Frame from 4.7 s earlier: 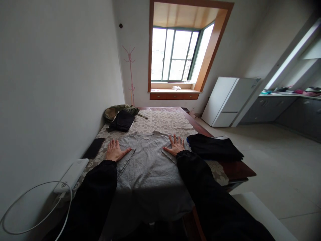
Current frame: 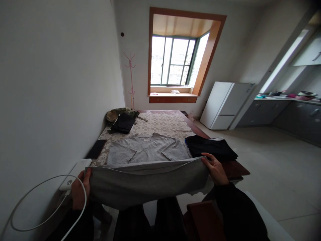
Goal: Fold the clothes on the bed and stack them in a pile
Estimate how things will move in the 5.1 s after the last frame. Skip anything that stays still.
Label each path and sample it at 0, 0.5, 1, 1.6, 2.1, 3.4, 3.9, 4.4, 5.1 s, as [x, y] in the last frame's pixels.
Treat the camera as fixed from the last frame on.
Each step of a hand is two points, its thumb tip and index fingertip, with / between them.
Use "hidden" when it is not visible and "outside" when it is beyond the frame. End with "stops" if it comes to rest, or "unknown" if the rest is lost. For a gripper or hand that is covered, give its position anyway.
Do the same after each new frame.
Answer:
gray T-shirt: [148, 167] [149, 168] [150, 165] [147, 156] [147, 156] [149, 155] [149, 155] [149, 156] [149, 167]
left hand: [92, 168]/[93, 173] [94, 169]/[93, 172] [82, 155]/[85, 156] [110, 134]/[111, 134] [112, 135]/[112, 136] [109, 163]/[103, 156] unknown
right hand: [202, 158]/[201, 156] [207, 162]/[207, 162] [212, 146]/[210, 144] [180, 131]/[178, 131] [176, 131]/[176, 131] [194, 166]/[195, 166] [195, 164]/[196, 162] [195, 165]/[196, 162] [195, 163]/[195, 164]

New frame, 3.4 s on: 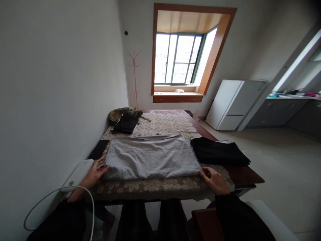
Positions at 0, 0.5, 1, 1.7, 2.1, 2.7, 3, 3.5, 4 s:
gray T-shirt: [151, 157] [152, 157] [152, 159] [152, 171] [151, 171] stops
right hand: [200, 171]/[201, 171] [201, 169]/[203, 167] [202, 170]/[203, 166] [202, 168]/[201, 169] [172, 146]/[170, 145] [170, 143]/[172, 143] [172, 143]/[174, 142] [173, 139]/[174, 141] [174, 137]/[179, 139]

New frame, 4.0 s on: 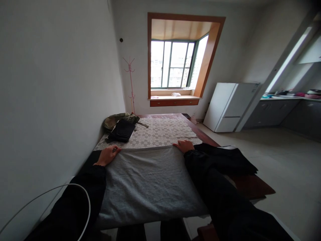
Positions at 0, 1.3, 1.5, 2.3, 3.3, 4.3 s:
left hand: [121, 149]/[119, 151] [141, 162]/[138, 153] [143, 162]/[139, 152] [146, 167]/[141, 153] [144, 167]/[139, 155] [141, 195]/[139, 175]
right hand: [173, 144]/[179, 146] [155, 159]/[155, 151] [153, 158]/[155, 149] [149, 163]/[151, 151] [150, 163]/[151, 152] [158, 186]/[158, 169]

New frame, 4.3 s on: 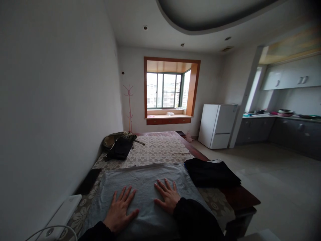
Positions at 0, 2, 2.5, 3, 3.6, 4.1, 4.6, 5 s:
gray T-shirt: [144, 198] [147, 198] [148, 198] [145, 194] [145, 188] stops
right hand: [155, 201]/[155, 185] [209, 225]/[203, 214] [213, 221]/[208, 213] [210, 196]/[207, 194] [186, 174]/[186, 174] [184, 175]/[185, 174] [184, 172]/[183, 169] [184, 176]/[180, 165]

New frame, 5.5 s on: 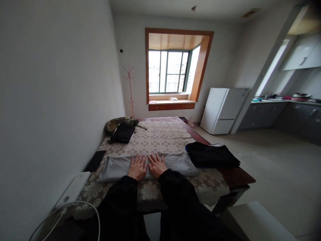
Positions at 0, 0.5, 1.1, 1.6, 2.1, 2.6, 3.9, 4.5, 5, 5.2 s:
left hand: [147, 164]/[146, 156] [147, 165]/[146, 156] [133, 163]/[130, 155] [127, 163]/[123, 156] [128, 163]/[124, 157] [127, 163]/[124, 157] [110, 169]/[103, 165] [107, 165]/[107, 162] [107, 164]/[112, 160] [105, 165]/[103, 158]

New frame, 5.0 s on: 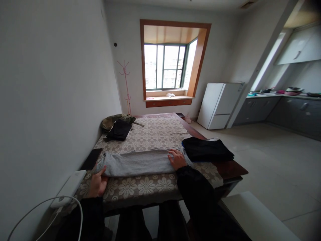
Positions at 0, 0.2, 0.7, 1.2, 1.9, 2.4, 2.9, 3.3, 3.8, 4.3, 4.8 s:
gray T-shirt: [143, 163] [141, 162] [137, 162] [152, 162] [150, 159] [155, 160] [156, 160] [157, 160] stops
left hand: [103, 162]/[107, 158] [100, 163]/[99, 156] [108, 148]/[101, 142] [161, 181]/[166, 175] [154, 175]/[155, 171] [151, 172]/[149, 172] [152, 173]/[151, 172] [153, 172]/[151, 170] [154, 174]/[152, 175] [154, 168]/[154, 168] [155, 164]/[153, 155]
right hand: [169, 154]/[168, 153] [174, 153]/[170, 152] [173, 149]/[165, 151] [157, 158]/[157, 153] [160, 155]/[155, 144] [169, 157]/[164, 148] [172, 160]/[167, 150] [174, 160]/[169, 151] stops

